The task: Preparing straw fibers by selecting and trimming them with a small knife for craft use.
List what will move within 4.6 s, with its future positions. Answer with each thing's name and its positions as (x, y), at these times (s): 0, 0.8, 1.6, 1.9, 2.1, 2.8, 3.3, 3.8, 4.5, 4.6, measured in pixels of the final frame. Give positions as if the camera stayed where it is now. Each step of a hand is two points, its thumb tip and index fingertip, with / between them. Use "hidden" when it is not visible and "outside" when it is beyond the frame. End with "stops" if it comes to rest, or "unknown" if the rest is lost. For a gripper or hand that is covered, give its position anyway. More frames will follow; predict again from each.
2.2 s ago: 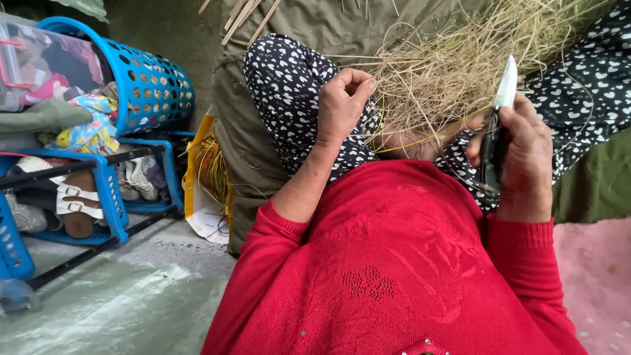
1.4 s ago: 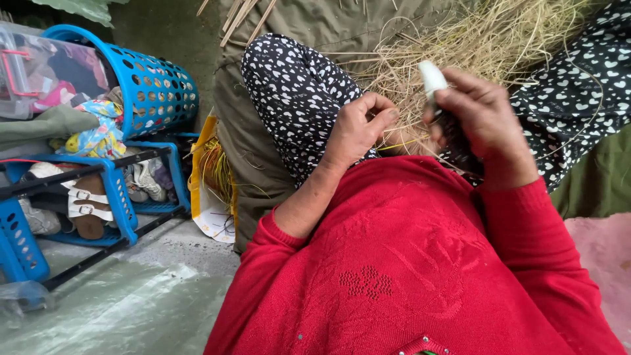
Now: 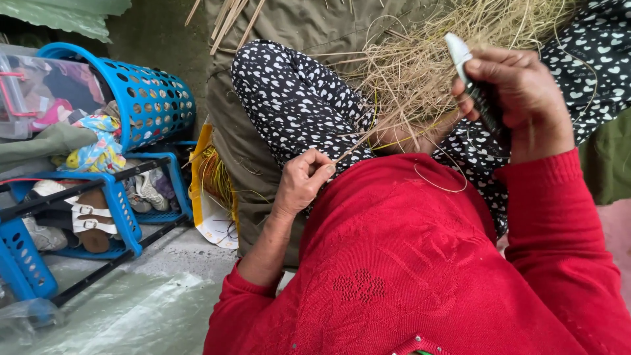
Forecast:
small black-handled knife: (476, 91) (421, 141) (470, 113) (505, 79) (605, 51) (435, 141) (579, 67) (398, 137) (484, 98) (518, 82)
thin straw strip: (414, 106) (442, 91) (448, 111) (442, 97) (445, 83) (448, 109) (436, 98) (435, 90) (452, 95) (444, 100)
left hand: (331, 170)/(329, 171) (361, 159)/(366, 144) (356, 174)/(360, 173) (345, 166)/(350, 166) (332, 161)/(336, 161) (368, 157)/(373, 157) (333, 162)/(337, 159) (369, 127)/(369, 127) (347, 141)/(348, 140) (333, 145)/(335, 144)
right hand: (470, 66)/(454, 53) (411, 119)/(399, 118) (463, 95)/(452, 95) (505, 40)/(490, 24) outside (434, 121)/(426, 128) outside (389, 120)/(377, 111) (481, 63)/(478, 76) (529, 35)/(524, 40)

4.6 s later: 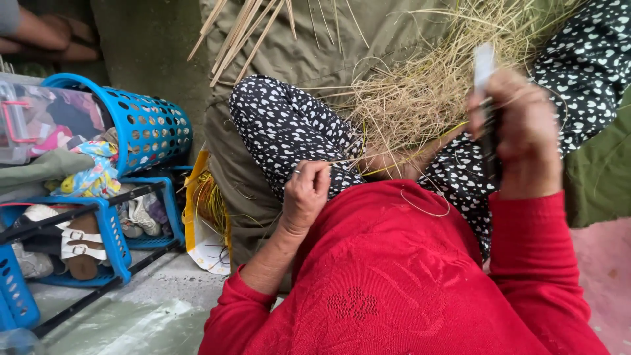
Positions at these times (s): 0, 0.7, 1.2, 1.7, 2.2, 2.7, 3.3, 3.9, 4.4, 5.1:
small black-handled knife: (487, 113) (455, 118) (402, 159) (456, 125) (552, 90) (533, 126) (530, 117) (526, 113) (527, 113) (502, 144)
thin straw strip: (424, 128) (428, 119) (433, 115) (417, 119) (339, 121) (290, 16) hidden hidden hidden hidden
long flat straw strip: hidden hidden hidden hidden hidden hidden hidden outside (280, 1) (312, 72)
left hand: (323, 168)/(325, 167) (347, 170)/(352, 166) (369, 154)/(371, 150) (336, 182)/(339, 182) (267, 180)/(270, 178) (291, 36)/(293, 34) outside (284, 17)/(292, 17) (283, 15)/(288, 13) (288, 146)/(289, 139)
right hand: (493, 74)/(489, 78) (448, 87)/(445, 90) (393, 140)/(386, 145) (448, 97)/(440, 96) (563, 50)/(550, 64) (546, 95)/(540, 84) (543, 86)/(531, 80) (537, 85)/(525, 76) (538, 83)/(526, 75) (435, 133)/(452, 133)

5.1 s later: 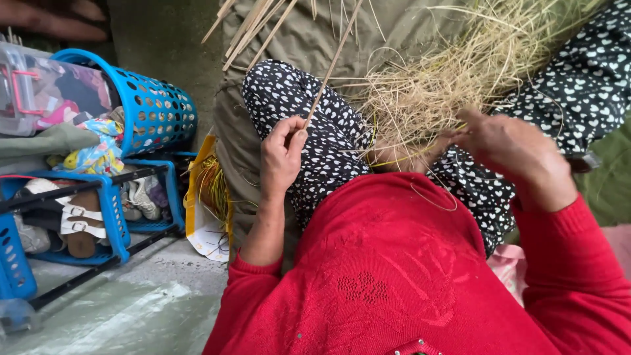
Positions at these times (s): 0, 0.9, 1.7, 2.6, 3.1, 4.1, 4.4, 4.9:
small black-handled knife: (523, 146) (461, 127) (412, 152) (458, 130) (448, 140) (439, 146) (474, 126) (416, 162)
long flat straw strip: (335, 59) (401, 101) (435, 80) (425, 123) (419, 97) (437, 126) (434, 127) (442, 96)
left hand: (304, 134)/(306, 126) (306, 182)/(311, 176) (379, 140)/(385, 131) (338, 180)/(346, 171) (350, 156)/(353, 143) (355, 180)/(362, 170) (340, 184)/(345, 176) (364, 143)/(368, 137)
right hand: (454, 131)/(471, 133) (452, 103)/(442, 82) (405, 132)/(392, 119) (452, 115)/(442, 111) (444, 121)/(432, 101) (439, 132)/(423, 121) (473, 100)/(460, 94) (408, 140)/(396, 119)

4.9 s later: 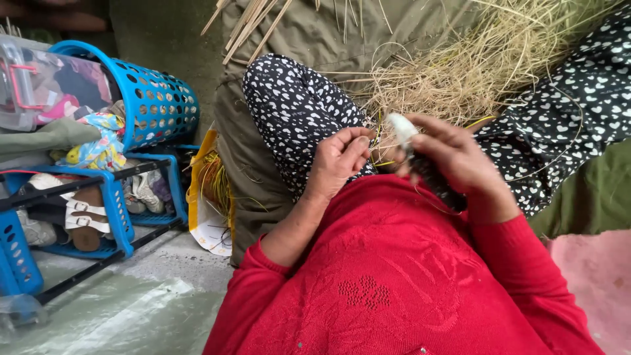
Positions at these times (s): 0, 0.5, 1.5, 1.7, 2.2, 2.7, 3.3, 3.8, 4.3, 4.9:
small black-handled knife: (422, 161) (406, 159) (502, 114) (406, 167) (422, 147) (535, 94) (412, 162) (466, 119) (415, 166) (432, 153)
long flat straw strip: (449, 91) (444, 87) (412, 69) (441, 101) (444, 102) (411, 84) (450, 105) (437, 111) (448, 103) (453, 116)
left hand: (367, 140)/(372, 135) (375, 141)/(378, 141) (346, 159)/(352, 153) (371, 148)/(377, 143) (370, 155)/(373, 151) (335, 170)/(339, 168) (378, 152)/(383, 147) (353, 174)/(356, 170) (374, 149)/(379, 144) (372, 166)/(378, 165)
right hand: (414, 138)/(400, 116) (398, 141)/(384, 127) (508, 84)/(496, 67) (398, 149)/(385, 134) (416, 131)/(402, 120) (547, 46)/(541, 37) (405, 147)/(389, 139) (461, 93)/(456, 94) (407, 147)/(391, 128) (428, 137)/(418, 136)

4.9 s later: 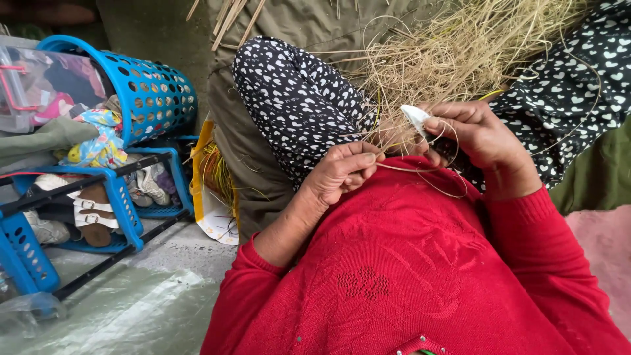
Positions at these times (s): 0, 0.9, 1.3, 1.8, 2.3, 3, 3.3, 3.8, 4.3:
small black-handled knife: (436, 140) (405, 150) (429, 135) (519, 74) (575, 42) (433, 131) (476, 110) (518, 117) (432, 110)
long flat straw strip: (458, 99) (443, 73) (456, 77) (441, 88) (414, 33) (452, 75) (444, 96) (49, 120) (423, 61)
left hand: (373, 156)/(379, 154) (370, 136)/(376, 127) (376, 142)/(381, 136) (342, 160)/(348, 156) (358, 129)/(360, 125) (371, 130)/(372, 127) (343, 138)/(347, 130) (51, 132)/(30, 120) (384, 73)/(382, 70)
right hand: (432, 123)/(421, 122) (395, 134)/(379, 116) (421, 111)/(407, 103) (531, 35)/(521, 28) (582, 39)/(576, 20) (426, 104)/(412, 93) (476, 74)/(460, 69) (535, 78)/(521, 63) (435, 78)/(428, 74)

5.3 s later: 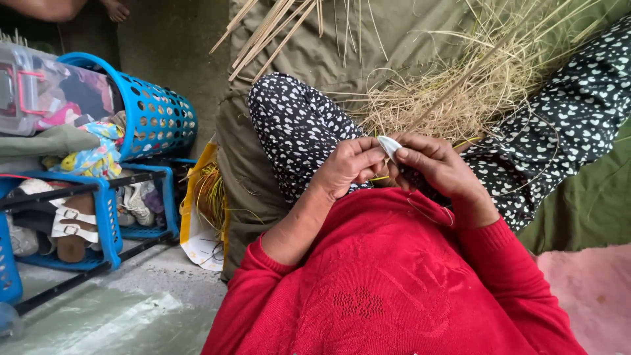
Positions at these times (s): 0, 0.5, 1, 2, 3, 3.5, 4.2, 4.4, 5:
small black-handled knife: (409, 170) (434, 160) (466, 153) (406, 159) (499, 116) (411, 172) (481, 137) (462, 138) (419, 168)
long flat straw strip: (468, 74) (479, 92) (481, 111) (476, 94) (423, 100) (467, 87) (456, 120) (443, 108) (464, 99)
left hand: (382, 151)/(388, 152) (372, 170)/(378, 172) (345, 198)/(349, 197) (379, 151)/(381, 151) (330, 168)/(333, 165) (380, 161)/(381, 159) (334, 188)/(338, 186) (351, 178)/(353, 174) (367, 169)/(369, 171)
right hand: (403, 151)/(388, 151) (434, 143)/(417, 140) (459, 139)/(450, 147) (401, 141)/(385, 136) (503, 86)/(494, 77) (407, 154)/(391, 150) (480, 115)/(465, 108) (457, 117)/(443, 110) (414, 152)/(403, 152)

